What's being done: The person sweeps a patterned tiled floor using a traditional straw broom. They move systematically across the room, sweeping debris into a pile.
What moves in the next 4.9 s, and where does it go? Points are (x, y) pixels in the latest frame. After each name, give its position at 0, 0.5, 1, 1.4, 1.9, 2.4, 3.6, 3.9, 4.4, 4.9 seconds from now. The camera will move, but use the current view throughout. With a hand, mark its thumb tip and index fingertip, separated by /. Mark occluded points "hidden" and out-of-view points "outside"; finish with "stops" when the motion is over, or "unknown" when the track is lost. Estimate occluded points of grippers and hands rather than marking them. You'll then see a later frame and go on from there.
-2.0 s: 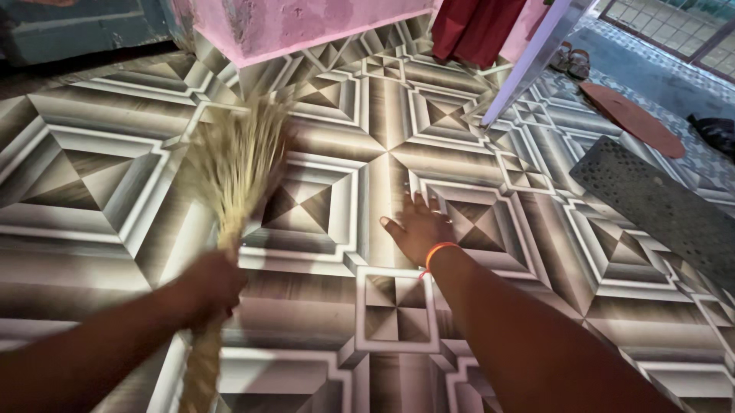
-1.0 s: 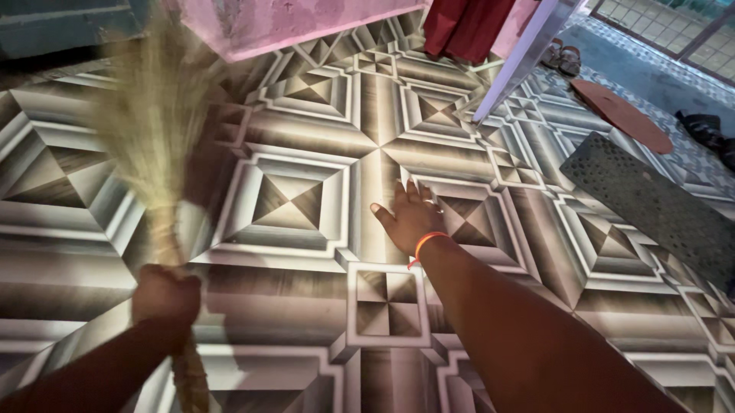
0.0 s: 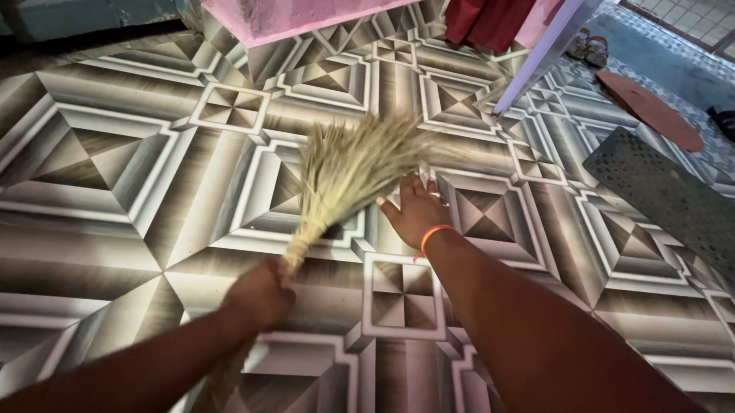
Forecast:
straw hand broom: (308, 232) (70, 192) (95, 217) (274, 220) (257, 180) (120, 196) (210, 180) (128, 227) (294, 278) (265, 205)
left hand: (291, 291)/(275, 273) (183, 245)/(165, 241) (168, 255)/(154, 256) (251, 276)/(243, 267) (235, 244)/(215, 226) (162, 241)/(126, 231) (221, 234)/(199, 220) (189, 280)/(175, 268) (301, 350)/(284, 328) (281, 265)/(264, 257)
right hand: (378, 201)/(405, 175) (395, 201)/(421, 176) (388, 207)/(415, 181) (391, 212)/(417, 187) (386, 206)/(411, 179) (387, 209)/(413, 184) (387, 202)/(413, 175) (389, 206)/(414, 181) (378, 207)/(403, 182) (388, 200)/(416, 174)

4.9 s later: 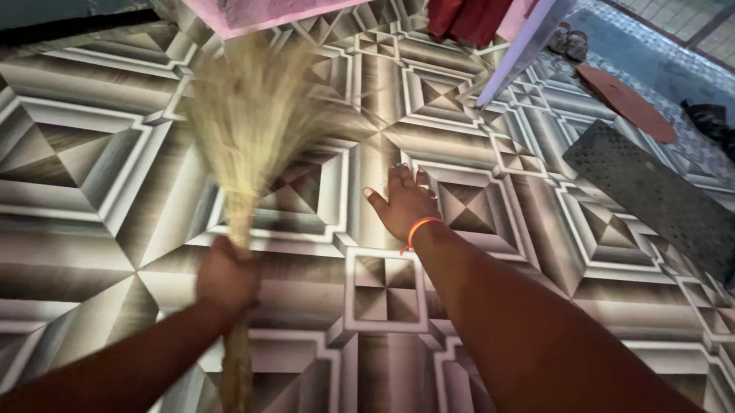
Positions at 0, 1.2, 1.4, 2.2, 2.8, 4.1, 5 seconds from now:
straw hand broom: (240, 201) (261, 214) (180, 202) (242, 260) (208, 205) (210, 201) (288, 233)
left hand: (258, 262)/(240, 254) (266, 271)/(249, 258) (210, 250)/(191, 248) (264, 318)/(242, 310) (224, 264)/(205, 254) (222, 258)/(200, 247) (277, 287)/(267, 270)
right hand: (367, 193)/(395, 167) (361, 199)/(386, 175) (366, 201)/(393, 175) (355, 204)/(379, 179) (363, 200)/(389, 177) (363, 201)/(389, 178) (358, 199)/(382, 176)

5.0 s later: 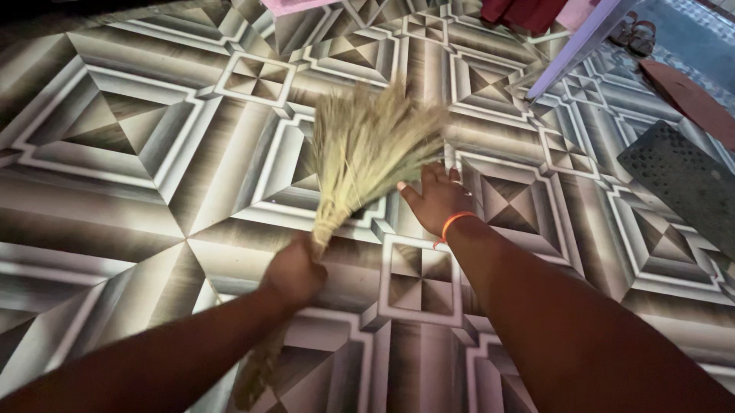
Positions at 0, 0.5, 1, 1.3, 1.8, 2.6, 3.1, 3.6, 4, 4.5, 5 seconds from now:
straw hand broom: (328, 216) (212, 188) (338, 221) (320, 175) (221, 187) (305, 194) (219, 275) (305, 265) (221, 215) (283, 303) (287, 207)
left hand: (314, 268)/(306, 250) (235, 233)/(211, 226) (324, 271)/(316, 247) (314, 224)/(302, 210) (252, 229)/(232, 228) (299, 248)/(282, 235) (236, 290)/(216, 288) (311, 338)/(298, 321) (244, 265)/(221, 261) (320, 343)/(300, 336) (298, 255)/(281, 250)
right hand: (401, 187)/(426, 165) (410, 193)/(437, 172) (401, 191)/(426, 170) (403, 190)/(428, 169) (403, 192)/(428, 172) (402, 181)/(432, 153) (414, 186)/(448, 159) (411, 183)/(445, 152) (412, 181)/(447, 153) (402, 186)/(434, 159) (408, 182)/(442, 156)

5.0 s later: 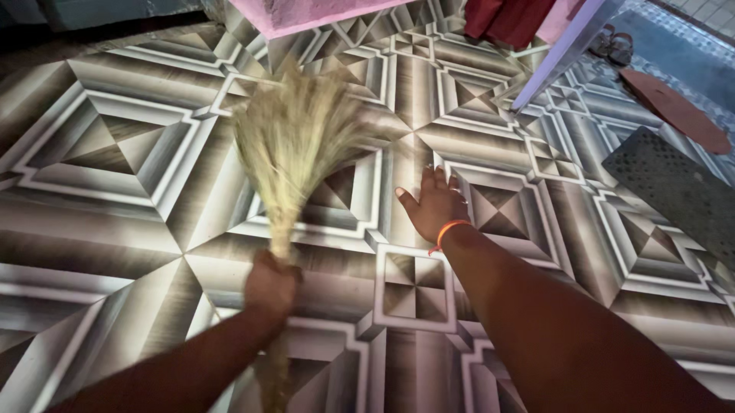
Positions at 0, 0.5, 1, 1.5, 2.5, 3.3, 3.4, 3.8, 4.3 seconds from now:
straw hand broom: (281, 220) (161, 218) (311, 250) (217, 190) (298, 245) (126, 229) (137, 228) (257, 252) (283, 223)
left hand: (293, 266)/(276, 263) (202, 256)/(177, 262) (315, 304)/(298, 295) (241, 238)/(221, 237) (298, 297)/(285, 288) (178, 260)/(130, 268) (193, 259)/(152, 266) (276, 311)/(254, 300) (264, 288)/(251, 265)
right hand: (398, 192)/(430, 166) (410, 199)/(436, 185) (393, 201)/(414, 185) (400, 201)/(424, 188) (393, 199)/(416, 183) (403, 198)/(425, 192) (394, 196)/(419, 181) (387, 200)/(411, 187) (400, 195)/(426, 178)

